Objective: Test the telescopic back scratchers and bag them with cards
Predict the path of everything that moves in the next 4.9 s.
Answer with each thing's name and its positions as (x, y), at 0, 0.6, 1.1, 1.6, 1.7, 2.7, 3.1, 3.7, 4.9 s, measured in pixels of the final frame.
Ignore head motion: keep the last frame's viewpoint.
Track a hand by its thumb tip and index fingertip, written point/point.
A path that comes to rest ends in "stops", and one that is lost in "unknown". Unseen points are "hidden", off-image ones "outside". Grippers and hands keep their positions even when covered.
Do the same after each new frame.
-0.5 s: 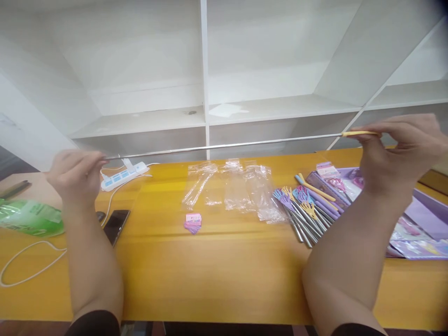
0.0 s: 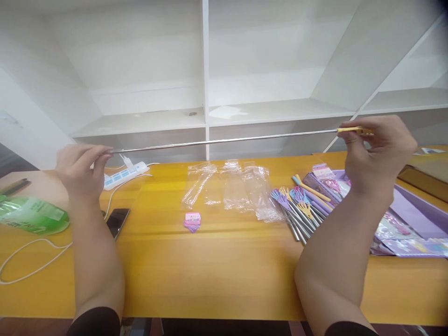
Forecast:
yellow telescopic back scratcher: (225, 141) (218, 145) (203, 151) (212, 155) (210, 161) (201, 176) (201, 176) (196, 174) (212, 146)
left hand: (109, 152)/(108, 150) (107, 155)/(108, 157) (136, 159)/(140, 162) (155, 164)/(160, 168) (167, 168)/(173, 170) (189, 180)/(193, 179) (191, 180)/(194, 179) (183, 176)/(189, 175) (129, 154)/(136, 154)
right hand: (340, 134)/(341, 126) (326, 133)/(326, 130) (267, 142)/(261, 146) (271, 145)/(267, 148) (258, 149)/(250, 153) (229, 166)/(222, 172) (229, 166)/(223, 171) (223, 169)/(219, 172) (296, 138)/(295, 135)

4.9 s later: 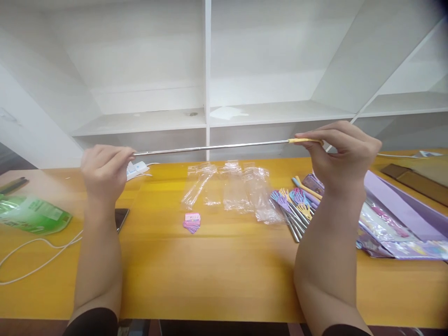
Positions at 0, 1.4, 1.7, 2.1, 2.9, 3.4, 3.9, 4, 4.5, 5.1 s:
yellow telescopic back scratcher: (214, 147) (215, 144) (215, 150) (211, 159) (202, 180) (233, 174) (266, 153) (264, 153) (236, 168) (220, 187)
clear plastic bag: (199, 186) (199, 186) (199, 186) (199, 186) (199, 186) (201, 187) (202, 188) (202, 186) (179, 167) (169, 164)
left hand: (129, 154)/(136, 153) (102, 157)/(106, 162) (132, 162)/(140, 164) (154, 170)/(164, 170) (190, 185)/(200, 181) (207, 191)/(192, 200) (198, 203)/(191, 193) (196, 204)/(192, 193) (196, 178)/(186, 179) (168, 164)/(167, 170)
right hand: (297, 139)/(297, 137) (326, 131)/(320, 131) (298, 134)/(292, 138) (269, 148)/(261, 149) (219, 177)/(217, 179) (251, 164)/(249, 165) (303, 116)/(266, 149) (296, 120)/(255, 150) (246, 144)/(218, 163) (202, 178)/(208, 196)

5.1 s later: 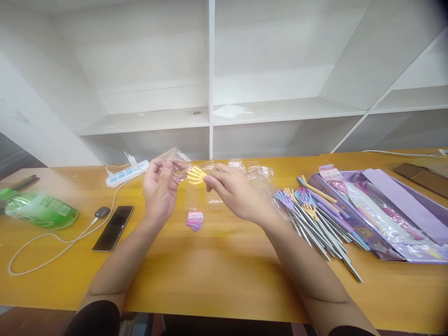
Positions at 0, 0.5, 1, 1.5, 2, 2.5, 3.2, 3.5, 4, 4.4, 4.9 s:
yellow telescopic back scratcher: (223, 185) (224, 181) (224, 179) (222, 178) (195, 162) (195, 162) (186, 170) (170, 162) (156, 165) (156, 170) (157, 169)
clear plastic bag: (172, 161) (180, 164) (182, 163) (186, 165) (155, 151) (148, 144) (141, 156) (142, 154) (145, 161) (151, 171) (153, 171)
left hand: (171, 162)/(170, 168) (181, 166)/(183, 169) (188, 170)/(190, 167) (202, 178)/(202, 173) (162, 156)/(163, 155) (151, 153)/(167, 157) (190, 169)/(194, 168) (173, 160)/(175, 159) (186, 168)/(190, 165) (188, 168)/(194, 170) (186, 166)/(191, 167)
right hand: (205, 176)/(210, 194) (203, 172)/(208, 176) (203, 173)/(210, 173) (201, 172)/(212, 163) (217, 170)/(228, 183) (216, 171)/(228, 184) (207, 178)/(209, 182) (220, 172)/(224, 172) (207, 176)/(204, 178) (210, 174)/(204, 177) (224, 160)/(216, 147)

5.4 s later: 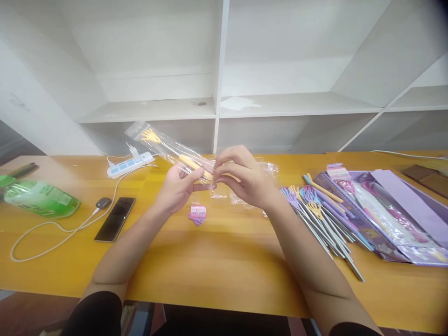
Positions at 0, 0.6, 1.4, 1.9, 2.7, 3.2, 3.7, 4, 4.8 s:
yellow telescopic back scratcher: (178, 156) (178, 156) (183, 161) (180, 164) (164, 161) (165, 158) (159, 169) (168, 158) (174, 153)
clear plastic bag: (173, 152) (170, 151) (178, 158) (173, 159) (154, 154) (158, 155) (144, 165) (159, 153) (168, 148)
left hand: (208, 168)/(207, 166) (222, 189)/(218, 178) (221, 189)/(218, 178) (226, 189)/(219, 184) (219, 184)/(213, 169) (220, 183)/(211, 166) (216, 185)/(214, 169) (214, 185)/(214, 166) (220, 188)/(212, 182)
right hand: (218, 176)/(216, 182) (224, 178)/(220, 184) (218, 185)/(215, 172) (216, 176)/(231, 188) (211, 168)/(219, 174) (209, 179)/(220, 180) (210, 174)/(219, 171) (213, 180)/(216, 177) (211, 176)/(220, 188)

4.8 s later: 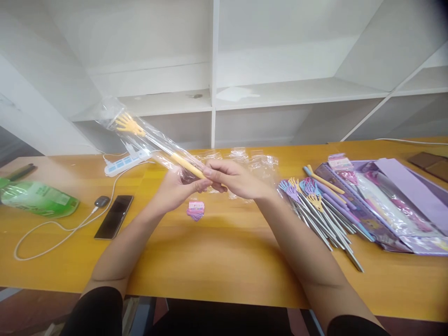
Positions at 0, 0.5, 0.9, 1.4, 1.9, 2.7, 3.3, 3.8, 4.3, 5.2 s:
yellow telescopic back scratcher: (165, 149) (162, 151) (160, 144) (165, 154) (173, 181) (194, 202) (202, 211) (201, 215) (204, 218) (208, 221)
clear plastic bag: (158, 144) (152, 143) (144, 131) (155, 149) (164, 171) (192, 192) (202, 202) (202, 205) (204, 207) (209, 212)
pink paper card: (197, 205) (197, 205) (197, 205) (197, 205) (197, 205) hidden hidden hidden (254, 178) (250, 195)
left hand: (214, 184)/(206, 178) (208, 181)/(206, 188) (207, 181)/(205, 189) (183, 161)/(192, 161) (150, 135)/(156, 136) (190, 154)/(207, 168) (199, 166)/(212, 167) (209, 174)/(211, 181) (211, 175)/(208, 188) (205, 180)/(211, 184)
right hand: (203, 172)/(214, 183) (205, 167)/(213, 182) (206, 166)/(210, 183) (207, 170)/(220, 181) (209, 214)/(209, 213) unknown

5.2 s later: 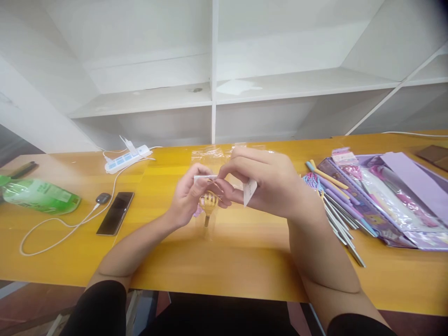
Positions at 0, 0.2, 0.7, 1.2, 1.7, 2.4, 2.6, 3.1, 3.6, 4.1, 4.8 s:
yellow telescopic back scratcher: (207, 217) (206, 220) (200, 218) (197, 218) (198, 220) (198, 223) (200, 223) (198, 224) (196, 222) (196, 222) (208, 202)
clear plastic bag: (207, 208) (206, 211) (198, 208) (196, 208) (197, 209) (197, 212) (199, 211) (197, 212) (196, 211) (196, 211) (211, 187)
pink paper card: (249, 191) (255, 184) (246, 164) (248, 163) (216, 176) (193, 184) (192, 189) (188, 189) (189, 192) (191, 196) (212, 162)
left hand: (203, 176)/(210, 180) (217, 186)/(212, 175) (198, 171)/(199, 171) (191, 170)/(191, 173) (192, 169)/(194, 173) (190, 170)/(197, 185) (189, 169)/(199, 183) (188, 167)/(198, 184) (183, 165)/(198, 173) (188, 167)/(205, 174) (221, 181)/(228, 198)
right hand: (222, 183)/(226, 185) (221, 177)/(227, 179) (212, 197)/(227, 161) (229, 185)/(243, 181) (222, 178)/(218, 178) (209, 184)/(199, 183) (209, 181)/(196, 182) (214, 184)/(193, 183) (215, 189)/(199, 187) (210, 185)/(205, 174) (230, 154)/(220, 152)

